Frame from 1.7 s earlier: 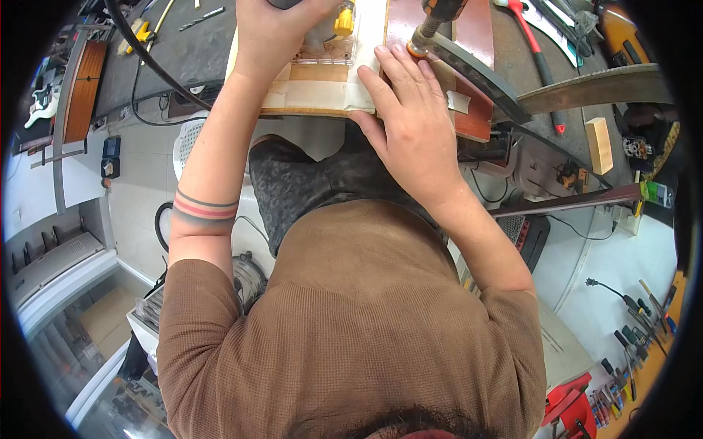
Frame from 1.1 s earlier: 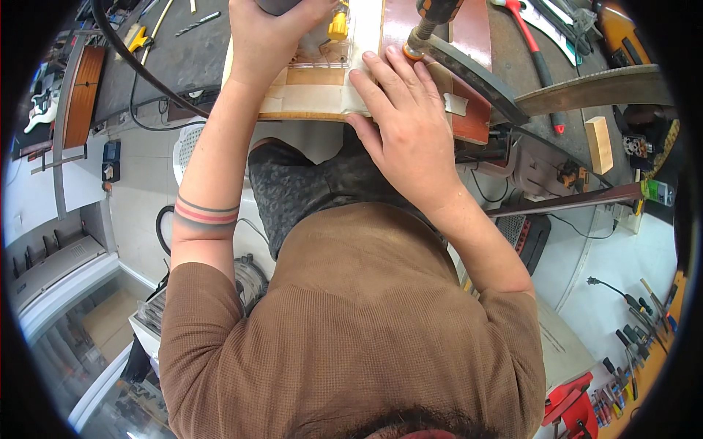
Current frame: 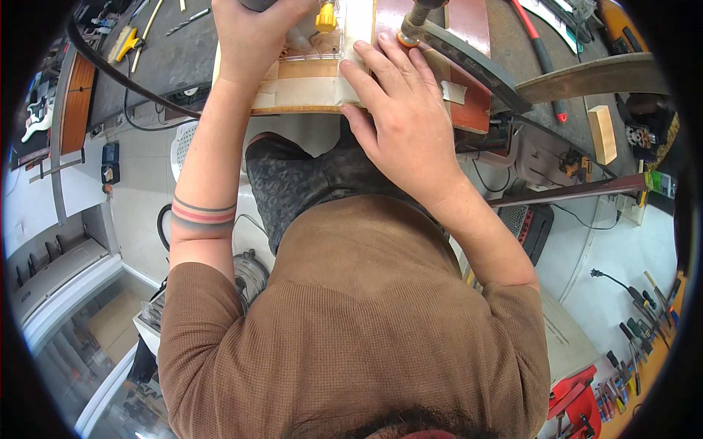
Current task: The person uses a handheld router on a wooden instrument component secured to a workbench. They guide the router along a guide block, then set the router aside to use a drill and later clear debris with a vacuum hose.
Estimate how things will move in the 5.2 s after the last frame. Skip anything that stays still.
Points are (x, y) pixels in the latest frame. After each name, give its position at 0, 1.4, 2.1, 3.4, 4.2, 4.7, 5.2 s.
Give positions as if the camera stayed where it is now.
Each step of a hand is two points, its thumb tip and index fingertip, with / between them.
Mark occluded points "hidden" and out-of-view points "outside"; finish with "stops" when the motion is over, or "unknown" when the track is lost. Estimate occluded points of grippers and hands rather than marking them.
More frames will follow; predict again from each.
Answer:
handheld trim router with clear base: (302, 24) (309, 22) (315, 27) (320, 35) (311, 33) stops
left hand: outside outside outside (301, 10)/outside (303, 44)/outside (306, 45)/outside (309, 46)/outside
right hand: (355, 105)/(352, 64) (358, 89)/(353, 54) (357, 96)/(357, 57) (362, 95)/(363, 48) (362, 89)/(361, 48) stops

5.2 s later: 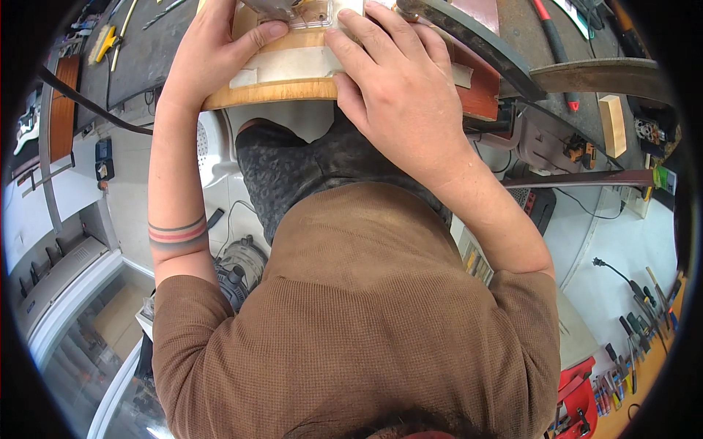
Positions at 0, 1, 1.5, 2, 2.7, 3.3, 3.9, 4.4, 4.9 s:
handheld trim router with clear base: (292, 11) (290, 9) (290, 7) (291, 7) (293, 6) (298, 9) (295, 8) (301, 4) (309, 1)
right hand: (350, 72)/(347, 26) (350, 72)/(348, 24) (349, 69)/(349, 21) (353, 74)/(353, 26) (347, 60)/(348, 10) (349, 66)/(351, 18) (344, 61)/(344, 15) (349, 59)/(352, 6) (353, 37)/outside

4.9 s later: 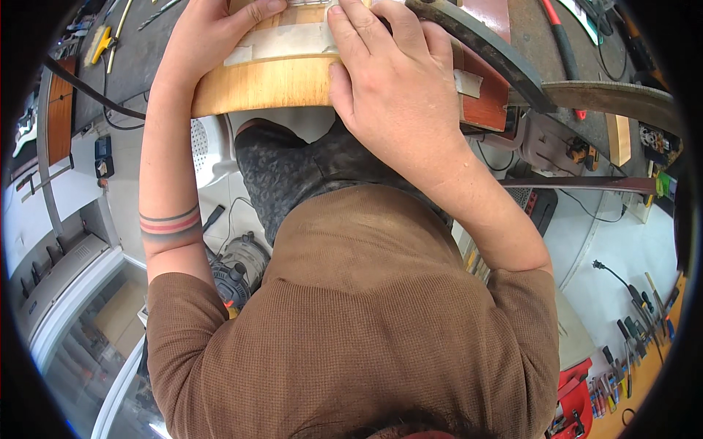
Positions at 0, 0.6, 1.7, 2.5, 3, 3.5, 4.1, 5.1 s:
right hand: (352, 42)/outside (347, 46)/outside (351, 58)/(359, 4) (345, 56)/(351, 3) (348, 53)/outside (345, 58)/(350, 4) (345, 57)/(352, 5) (348, 50)/outside

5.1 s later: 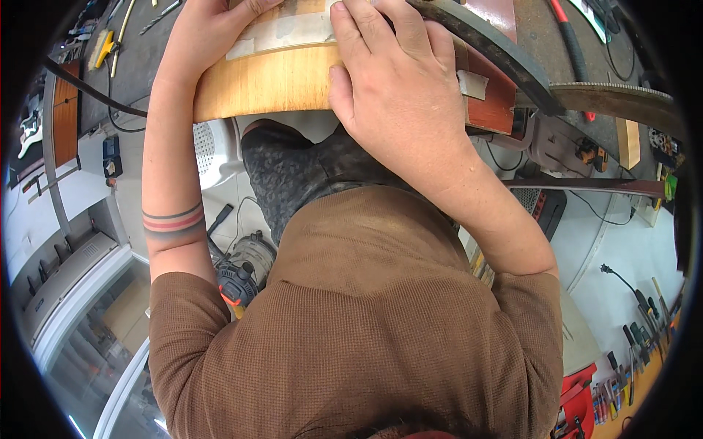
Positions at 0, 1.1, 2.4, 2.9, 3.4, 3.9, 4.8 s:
right hand: (352, 51)/outside (354, 44)/outside (351, 49)/outside (352, 54)/outside (351, 67)/(361, 7) unknown

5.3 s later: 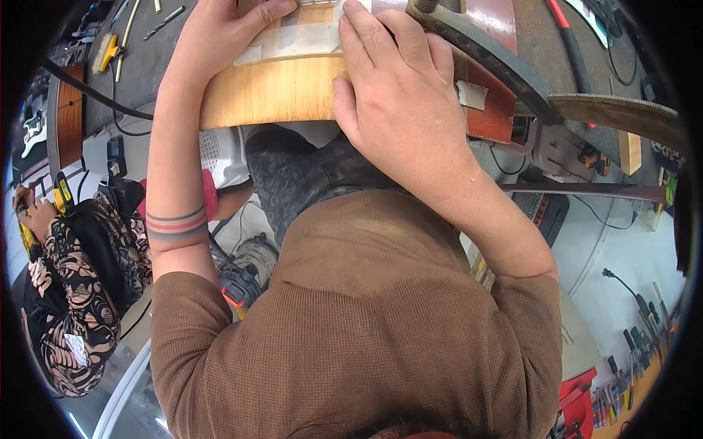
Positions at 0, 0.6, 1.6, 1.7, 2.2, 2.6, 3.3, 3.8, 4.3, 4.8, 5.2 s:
handheld trim router with clear base: (314, 3) (310, 1) (303, 2) (303, 2) (300, 3) (294, 1) outside outside (297, 3) hidden hidden
right hand: (350, 73)/(362, 14) (354, 81)/(364, 26) (351, 85)/(352, 35) (351, 85)/(352, 35) (354, 88)/(349, 39) (346, 88)/(348, 40) (351, 81)/(349, 28) (350, 82)/(349, 31) (334, 124)/(349, 41) (337, 104)/(345, 21) (332, 111)/(347, 19)

